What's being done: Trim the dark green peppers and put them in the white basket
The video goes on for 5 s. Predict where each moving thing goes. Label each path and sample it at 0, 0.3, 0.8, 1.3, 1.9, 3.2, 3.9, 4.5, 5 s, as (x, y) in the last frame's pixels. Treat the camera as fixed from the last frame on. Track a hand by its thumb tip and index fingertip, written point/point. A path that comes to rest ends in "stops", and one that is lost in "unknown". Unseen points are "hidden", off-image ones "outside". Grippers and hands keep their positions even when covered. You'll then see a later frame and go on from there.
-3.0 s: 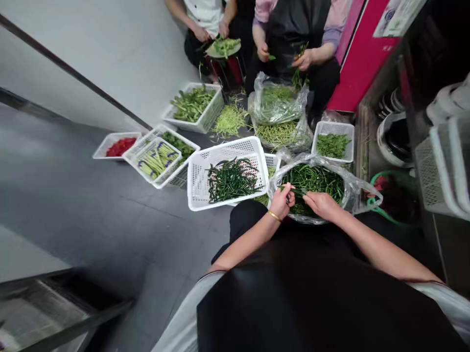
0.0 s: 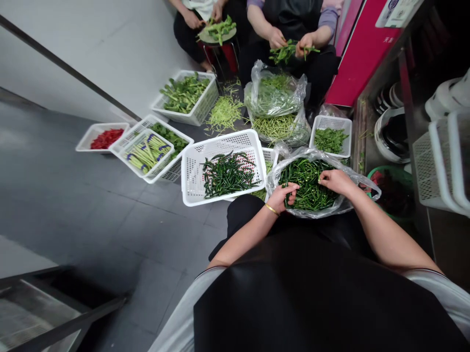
bunch of dark green peppers: (288, 198) (291, 200) (287, 193) (298, 176) (285, 188) (283, 187) (287, 191) stops
left hand: (299, 186)/(298, 188) (300, 186)/(301, 189) (297, 181)/(296, 182) (310, 181)/(306, 175) (293, 177)/(291, 181) (294, 176)/(288, 182) (301, 179)/(293, 181) (305, 179)/(298, 180) (297, 180)/(296, 180)
right hand: (320, 181)/(320, 180) (326, 175)/(323, 175) (313, 169)/(312, 170) (307, 167)/(308, 170) (311, 185)/(309, 184) (310, 184)/(305, 183) (308, 185)/(308, 180) (307, 176)/(305, 179) (321, 171)/(318, 169)

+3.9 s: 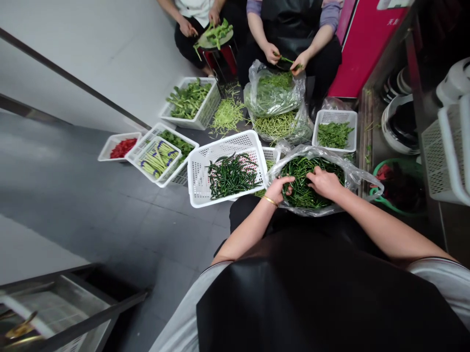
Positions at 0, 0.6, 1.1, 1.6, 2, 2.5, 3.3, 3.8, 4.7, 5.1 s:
bunch of dark green peppers: (286, 190) (289, 187) (287, 187) (290, 194) (289, 185) (287, 184) (283, 183) (278, 182) (292, 192) (283, 189)
left hand: (299, 177)/(292, 180) (303, 178)/(297, 178) (295, 179)/(295, 178) (304, 185)/(301, 186) (306, 180)/(301, 179) unknown
right hand: (308, 183)/(309, 178) (306, 174)/(305, 177) (320, 169)/(317, 166) (307, 184)/(309, 194) (303, 167)/(308, 178) (309, 182)/(312, 184) (299, 184)/(296, 182) (304, 186)/(307, 183) (300, 199)/(305, 206) (316, 189)/(314, 189)

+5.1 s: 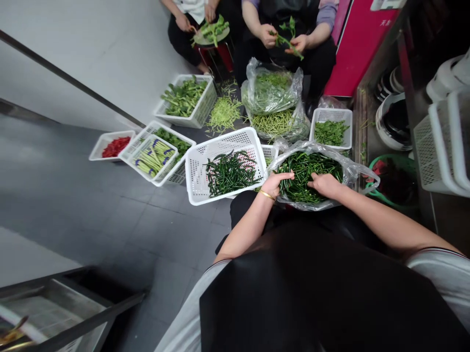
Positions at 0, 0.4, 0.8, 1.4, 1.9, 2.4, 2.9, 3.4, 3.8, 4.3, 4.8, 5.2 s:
bunch of dark green peppers: (283, 183) (285, 183) (293, 180) (278, 177) (282, 178) (292, 186) (266, 160) hidden hidden hidden hidden hidden
single dark green pepper: hidden hidden hidden hidden hidden hidden hidden (223, 155) (304, 175) (222, 157) (228, 154) (244, 185)
left hand: (295, 174)/(293, 174) (295, 175)/(295, 174) (307, 184)/(302, 179) (292, 170)/(287, 171) (294, 170)/(290, 173) (303, 173)/(298, 173) (277, 160)/(269, 154) (234, 154)/(231, 153) (311, 174)/(315, 174) (228, 157)/(230, 159) (232, 157)/(233, 159) (256, 189)/(257, 188)
right hand: (316, 183)/(313, 184) (313, 184)/(310, 184) (303, 172)/(304, 173) (307, 177)/(308, 168) (310, 173)/(317, 175) (300, 180)/(304, 182) (313, 188)/(320, 189) (313, 166)/(315, 167) (306, 177)/(309, 182) (314, 180)/(316, 174) (307, 183)/(304, 181) (314, 177)/(312, 177)

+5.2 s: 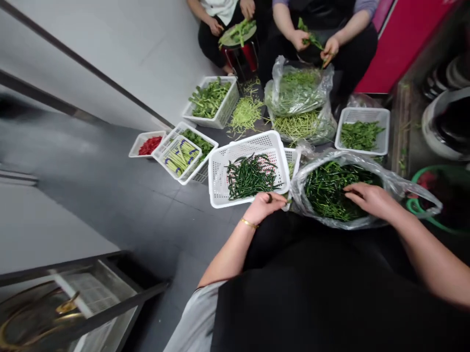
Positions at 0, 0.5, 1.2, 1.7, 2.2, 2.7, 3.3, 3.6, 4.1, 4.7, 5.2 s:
single dark green pepper: (269, 198) (335, 226) hidden hidden hidden hidden hidden hidden hidden hidden hidden
bunch of dark green peppers: hidden hidden (330, 197) (328, 188) (329, 209) (317, 192) (309, 197) (312, 204) (312, 200) (322, 204) (329, 207)
left hand: (283, 204)/(283, 201) (352, 243)/(350, 240) (340, 187)/(334, 197) (339, 177)/(331, 184) (336, 203)/(332, 207) (333, 195)/(328, 193) (320, 190)/(315, 190) (327, 190)/(321, 193) (323, 184)/(318, 194) (331, 185)/(331, 195) (339, 194)/(335, 195)
right hand: (347, 192)/(344, 190) (347, 191)/(346, 192) (346, 188)/(346, 183) (335, 190)/(337, 188) (334, 216)/(340, 220) (335, 187)/(334, 189) (330, 190)/(334, 189) (325, 189)/(329, 194) (321, 178)/(328, 174) (342, 200)/(336, 197) (335, 201)/(336, 209)

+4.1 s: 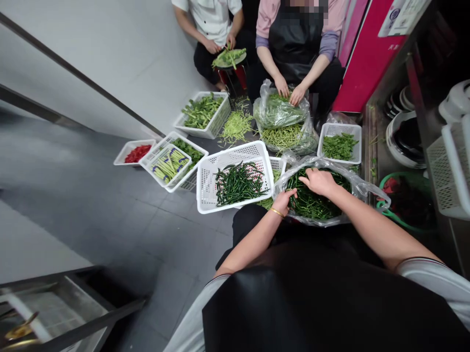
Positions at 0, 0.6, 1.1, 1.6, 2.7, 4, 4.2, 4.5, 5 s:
bunch of dark green peppers: (292, 201) (301, 205) (305, 207) (310, 210) (298, 201) (304, 201) (307, 206) (296, 207) (306, 187)
left hand: (300, 187)/(296, 196) (307, 187)/(308, 196) (312, 194)/(311, 196) (313, 203)/(313, 204) (307, 188)/(299, 194) (315, 208)/(304, 206) (317, 212)/(308, 212) (307, 196)/(303, 200) (312, 192)/(308, 188)
right hand: (299, 181)/(306, 178) (317, 200)/(313, 198) (309, 201)/(312, 209) (316, 213)/(319, 223) (306, 194)/(306, 186) (307, 198)/(314, 199) (311, 200)/(315, 207) (321, 191)/(320, 188) (315, 186)/(314, 184)

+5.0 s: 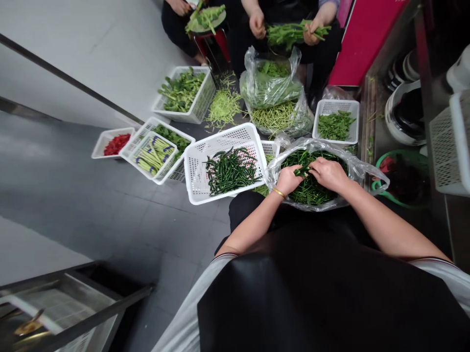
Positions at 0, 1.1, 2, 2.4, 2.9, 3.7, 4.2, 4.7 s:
bunch of dark green peppers: (302, 172) (296, 187) (293, 188) (287, 182) stops
left hand: (307, 177)/(304, 173) (307, 176)/(302, 179) (301, 194)/(297, 194) (299, 178)/(298, 175) (302, 173)/(296, 173) (302, 175)/(296, 173) (300, 181)/(299, 177) (297, 181)/(297, 175)
right hand: (311, 170)/(309, 168) (306, 186)/(305, 188) (303, 177)/(318, 187) (309, 184)/(309, 181) (307, 181)/(307, 179) (307, 175)/(309, 182) (303, 181)/(313, 187) (313, 179)/(310, 177)

